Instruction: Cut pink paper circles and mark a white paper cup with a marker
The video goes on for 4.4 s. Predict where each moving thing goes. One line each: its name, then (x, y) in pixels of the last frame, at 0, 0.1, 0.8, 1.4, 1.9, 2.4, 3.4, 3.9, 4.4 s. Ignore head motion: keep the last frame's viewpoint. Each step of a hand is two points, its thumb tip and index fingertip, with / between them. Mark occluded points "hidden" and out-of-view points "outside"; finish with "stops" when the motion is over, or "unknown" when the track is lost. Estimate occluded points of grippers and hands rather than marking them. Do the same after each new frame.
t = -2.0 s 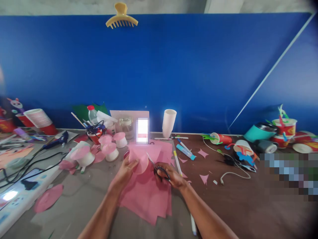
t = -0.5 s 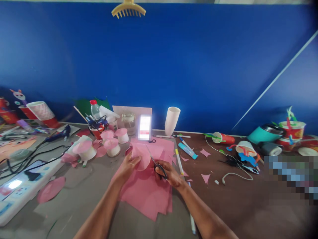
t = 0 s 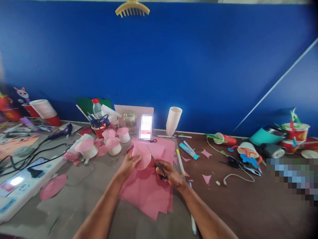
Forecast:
black-handled scissors: (158, 166) (157, 166) (156, 168) (154, 170) (154, 171) (154, 171) (159, 160) (168, 155) (162, 161)
pink paper circle: (142, 158) (141, 157) (139, 158) (136, 160) (135, 161) (133, 162) hidden (153, 156) hidden
pink paper sheet with cut edge: (149, 147) (149, 147) (148, 148) (148, 150) (148, 151) (148, 152) hidden (130, 172) hidden
left hand: (145, 156)/(142, 152) (144, 155)/(141, 152) (140, 156)/(138, 147) (139, 158)/(138, 154) unknown
right hand: (154, 167)/(154, 170) (153, 168)/(155, 171) (151, 169)/(155, 173) (148, 173)/(153, 176) (147, 176)/(151, 176) (148, 179)/(155, 178) (150, 165)/(155, 159) (160, 156)/(164, 151) (157, 164)/(155, 163)

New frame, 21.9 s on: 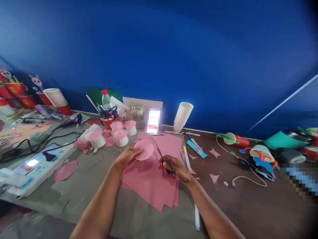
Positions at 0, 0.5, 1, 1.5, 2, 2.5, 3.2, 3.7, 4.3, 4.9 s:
pink paper circle: (144, 149) (146, 149) (148, 148) (148, 148) (148, 148) (148, 148) (147, 147) (143, 142) (145, 144) (144, 141)
right hand: (159, 162)/(160, 164) (160, 161)/(158, 164) (159, 160)/(160, 164) (157, 160)/(160, 164) (158, 159)/(159, 163) (158, 159)/(160, 164) (158, 158)/(160, 161) (159, 153)/(160, 156) stops

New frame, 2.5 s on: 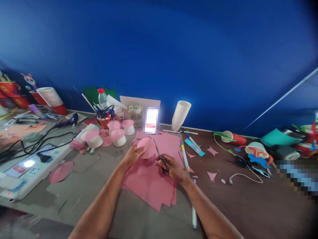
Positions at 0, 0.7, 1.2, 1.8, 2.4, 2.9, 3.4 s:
pink paper circle: (146, 147) (145, 147) (141, 141) (143, 143) (142, 140) (148, 144) (150, 153)
left hand: (150, 148)/(144, 152) (149, 146)/(145, 151) (143, 143)/(143, 140) (149, 150)/(143, 148) (146, 146)/(142, 140) (148, 146)/(144, 140) (151, 146)/(144, 147)
right hand: (156, 158)/(158, 163) (156, 157)/(158, 160) (157, 153)/(158, 155) stops

